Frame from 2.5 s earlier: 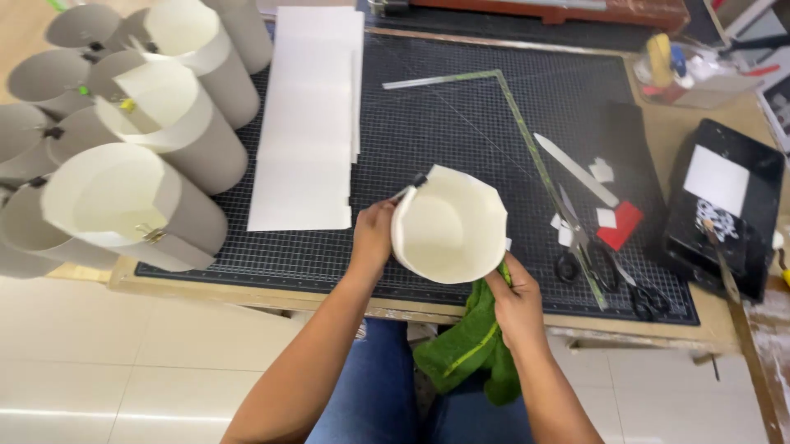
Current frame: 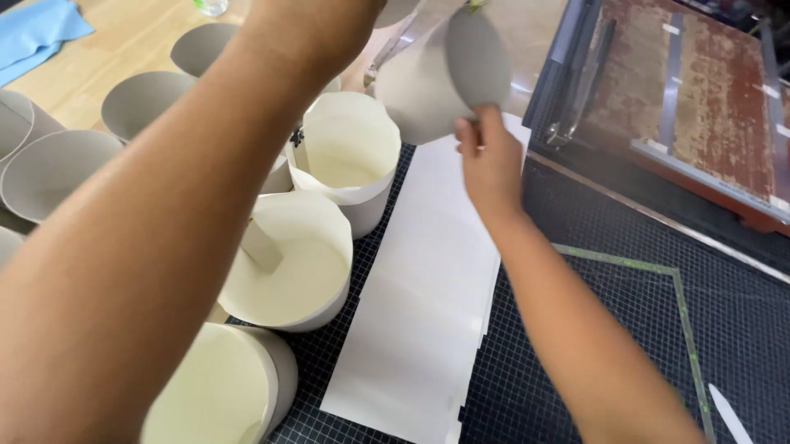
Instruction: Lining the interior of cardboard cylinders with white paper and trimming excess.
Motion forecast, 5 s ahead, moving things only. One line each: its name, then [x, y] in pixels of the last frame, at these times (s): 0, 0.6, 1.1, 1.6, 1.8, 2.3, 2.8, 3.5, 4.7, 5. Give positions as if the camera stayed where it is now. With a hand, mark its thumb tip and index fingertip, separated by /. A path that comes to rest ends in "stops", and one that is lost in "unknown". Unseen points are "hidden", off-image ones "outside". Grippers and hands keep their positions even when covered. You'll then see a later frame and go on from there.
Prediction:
paper-lined cardboard cylinder: [395, 12] [392, 93] [381, 123] stops
unlined cardboard cylinder: [442, 76] [605, 341] outside outside outside outside outside outside outside outside
yellow binder clip: [473, 5] [630, 252] [608, 372] outside outside outside outside hidden hidden hidden
cardboard strip: hidden [561, 270] [568, 384] outside hidden hidden hidden outside outside outside
left hand: [383, 27]/[398, 22] [392, 110]/[398, 110] [590, 263]/[574, 225] outside outside outside outside outside outside outside
right hand: [460, 124]/[469, 117] [641, 406]/[641, 385] outside outside outside outside outside outside outside outside

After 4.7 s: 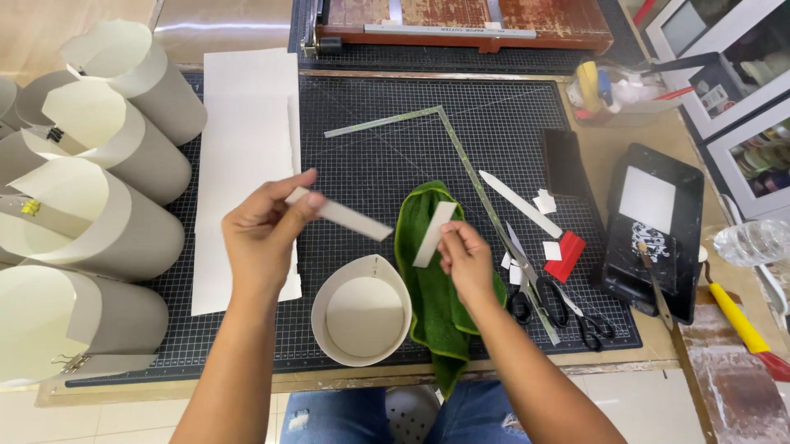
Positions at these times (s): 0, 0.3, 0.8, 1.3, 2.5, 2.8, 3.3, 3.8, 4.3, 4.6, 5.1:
cardboard strip: [342, 215] [457, 257] [468, 300] [471, 339] [506, 313] [527, 331] [537, 329] [534, 319] [501, 320] [500, 294] [525, 233]
cardboard strip: [433, 234] [475, 236] [466, 311] hidden hidden hidden hidden hidden hidden hidden hidden
large black-handled scissors: [531, 281] [531, 281] [531, 281] [531, 281] [567, 402] [561, 401] [558, 384] [566, 362] [560, 354] [566, 353] [564, 360]
left hand: [331, 200]/[320, 177] [465, 241]/[464, 222] [509, 276]/[500, 252] [489, 305]/[495, 297] [521, 321]/[521, 334] [547, 340]/[539, 356] [558, 337]/[544, 345] [553, 325]/[551, 330] [543, 324]/[540, 330] [540, 284]/[539, 281] [536, 213]/[519, 187]
right hand: [449, 231]/[441, 229] [482, 239]/[476, 240] [500, 287]/[489, 287] [533, 235]/[538, 212] [548, 416]/[542, 386] [540, 418]/[545, 397] [540, 397]/[551, 407] [551, 368]/[559, 391] [549, 351]/[547, 376] [553, 355]/[555, 374] [546, 368]/[553, 379]

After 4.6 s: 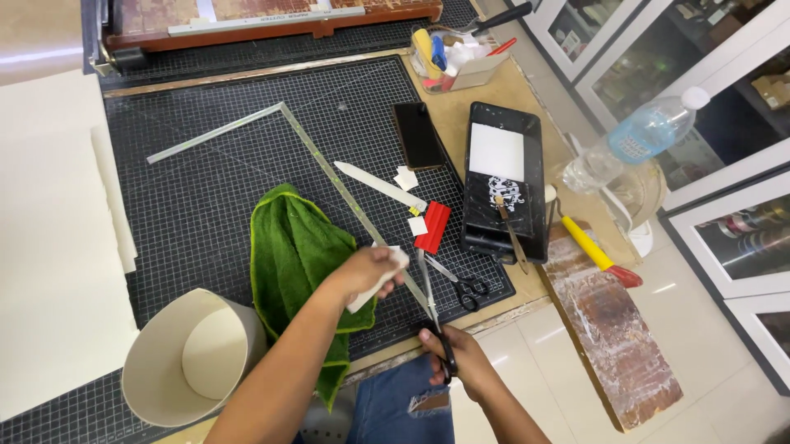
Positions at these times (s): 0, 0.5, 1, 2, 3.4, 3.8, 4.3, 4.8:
unlined cardboard cylinder: [191, 356] [191, 356] [191, 356] [191, 356] [186, 305] [280, 324] [300, 342] [308, 354]
green cloth: [302, 265] [302, 265] [305, 263] [310, 262] [259, 151] stops
cardboard strip: [377, 281] [389, 210] stops
large black-handled scissors: [436, 323] [436, 331] [408, 265] [360, 198] stops
long white paper sheet: [59, 244] [59, 244] [59, 244] [59, 244] [59, 244] [54, 235] [57, 237] [214, 244]
left hand: [399, 263]/[403, 260] [376, 194]/[359, 171] [359, 295]/[352, 259] [201, 443]/[129, 380] outside/[39, 390] [148, 288]/[76, 270] [102, 286]/[89, 250] [218, 318]/[232, 277]
right hand: [420, 331]/[428, 348] [418, 345]/[428, 353] [390, 291]/[402, 292] [278, 321]/[269, 272] [221, 316]/[236, 296] [303, 348]/[316, 333] [329, 358]/[322, 351] [340, 373]/[334, 371]

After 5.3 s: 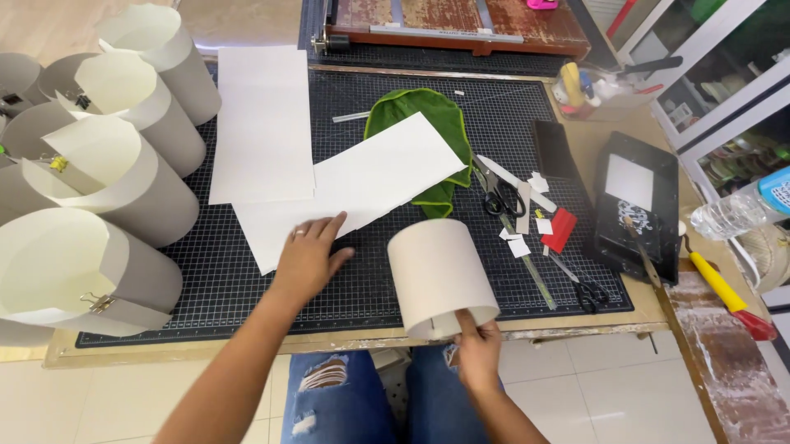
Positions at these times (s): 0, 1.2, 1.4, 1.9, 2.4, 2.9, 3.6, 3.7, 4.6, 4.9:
unlined cardboard cylinder: [442, 279] [445, 240] [453, 239] [454, 232] [441, 232] [442, 226] [448, 227] [448, 226] [440, 220] [439, 224]
glue brush: [643, 252] [643, 252] [645, 248] [659, 220] [669, 194] [652, 189] [657, 197] [661, 202] [652, 254] [450, 254]
left hand: [347, 246]/[344, 213] [436, 260]/[411, 197] [443, 265]/[418, 198] [436, 277]/[422, 201] [428, 282]/[408, 203] [430, 276]/[408, 199] [436, 278]/[418, 194] [436, 270]/[416, 192] [425, 243]/[408, 183] [430, 254]/[409, 186]
right hand: [459, 308]/[458, 304] [644, 285]/[672, 277] [631, 288]/[664, 264] [684, 228]/[689, 225] [691, 186]/[688, 190] [676, 177]/[673, 185] [681, 185]/[679, 193] [682, 187]/[679, 195] [717, 257]/[717, 267] [461, 258]/[460, 250]

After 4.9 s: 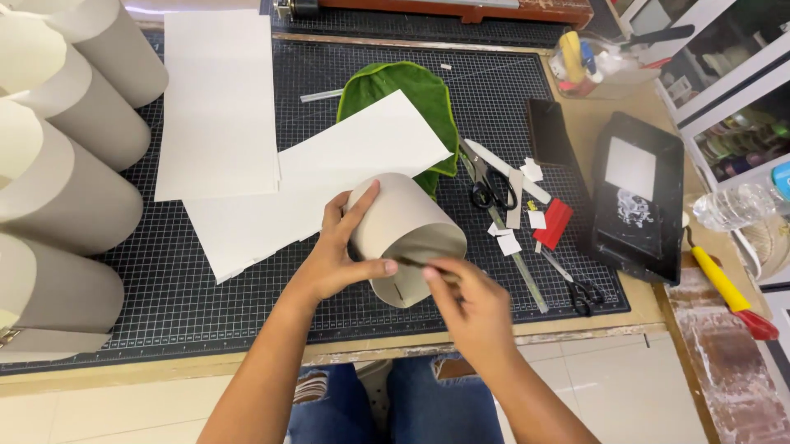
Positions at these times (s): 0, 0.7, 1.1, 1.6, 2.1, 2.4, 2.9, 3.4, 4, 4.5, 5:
glue brush: [423, 266] [414, 250] [421, 243] [425, 264] [441, 273] [423, 263] [423, 264] [427, 260] [431, 275] [445, 293] [445, 285]
left hand: [397, 273]/[375, 187] [396, 280]/[373, 189] [398, 285]/[376, 191] [400, 287]/[378, 192] [403, 290]/[381, 194] [403, 288]/[383, 192] [404, 291]/[385, 194] [405, 291]/[387, 194] [401, 279]/[383, 187] [407, 284]/[389, 190] [413, 283]/[395, 190]
right hand: [434, 277]/[434, 265] [408, 246]/[410, 249] [410, 241]/[413, 244] [426, 257]/[424, 264] [448, 268]/[440, 273] [423, 262]/[419, 264] [421, 261]/[419, 266] [415, 256]/[415, 257] [439, 262]/[433, 271] [458, 275]/[451, 287] [448, 266]/[445, 280]

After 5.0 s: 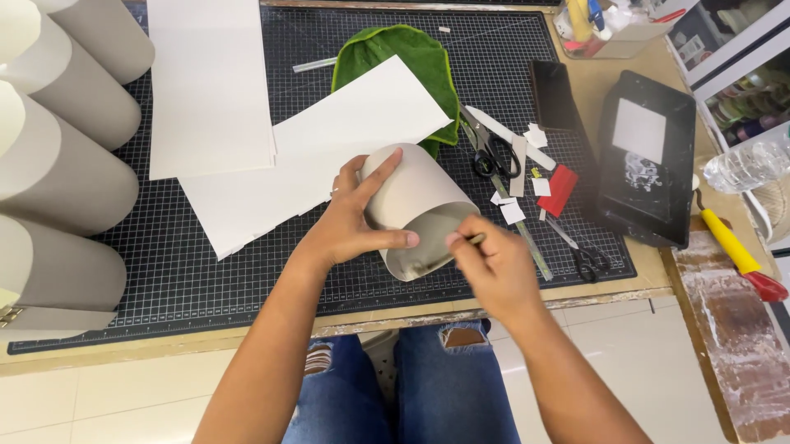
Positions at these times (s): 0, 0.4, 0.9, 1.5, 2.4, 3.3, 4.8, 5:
unlined cardboard cylinder: [418, 210] [418, 209] [427, 208] [432, 205] [434, 208] [429, 207] [436, 207] [438, 207]
glue brush: [449, 254] [443, 245] [716, 161] [675, 154] [659, 237] [459, 236] [473, 265] [463, 234]
left hand: [416, 253]/[395, 159] [419, 248]/[398, 155] [422, 229]/[408, 154] [432, 251]/[414, 157] [430, 236]/[419, 156] [434, 239]/[416, 154] [442, 237]/[426, 154] [444, 236]/[428, 154]
right hand: [452, 235]/[449, 250] [447, 239]/[447, 251] [760, 161]/[751, 167] [696, 148]/[694, 153] [734, 251]/[725, 252] [458, 230]/[453, 242] [484, 247]/[482, 265] [465, 233]/[459, 243]

